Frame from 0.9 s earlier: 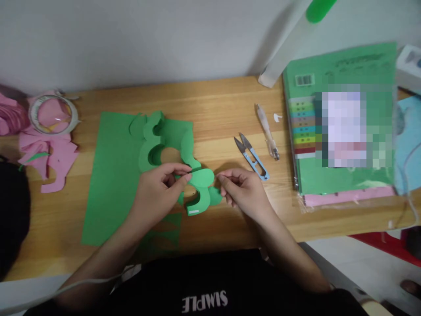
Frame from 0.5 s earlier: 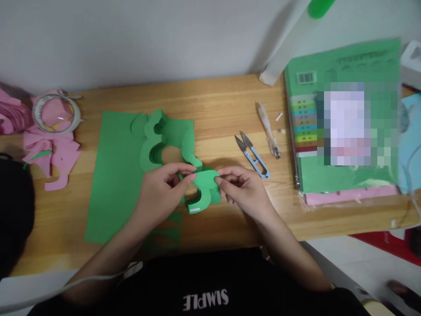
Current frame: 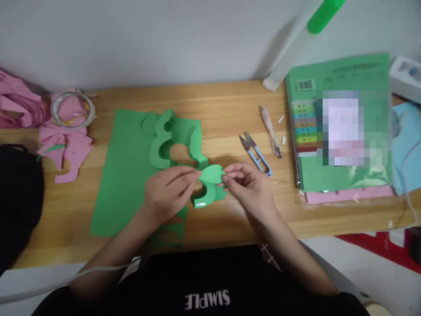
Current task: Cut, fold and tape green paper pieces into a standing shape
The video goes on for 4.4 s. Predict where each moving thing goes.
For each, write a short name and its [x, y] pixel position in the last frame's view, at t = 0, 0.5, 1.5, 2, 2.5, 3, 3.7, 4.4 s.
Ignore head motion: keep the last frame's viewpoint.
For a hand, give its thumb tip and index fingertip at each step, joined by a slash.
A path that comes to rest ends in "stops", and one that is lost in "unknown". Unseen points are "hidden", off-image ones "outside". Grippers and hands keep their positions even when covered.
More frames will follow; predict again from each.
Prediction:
small green leaf-shaped paper piece: [212, 174] [211, 173] [209, 172] [209, 173] [209, 174] [208, 175] [199, 174] [205, 177]
left hand: [193, 178]/[203, 178] [197, 174]/[202, 170] [195, 173]/[198, 173] [196, 174]/[199, 172] [196, 174]/[199, 174] [189, 182]/[197, 175] [188, 186]/[195, 175] [196, 198]/[200, 180]
right hand: [220, 178]/[224, 173] [218, 171]/[221, 176] [215, 172]/[220, 179] [216, 172]/[220, 179] [214, 172]/[221, 178] [215, 170]/[221, 177] [194, 202]/[201, 173] [224, 183]/[225, 168]

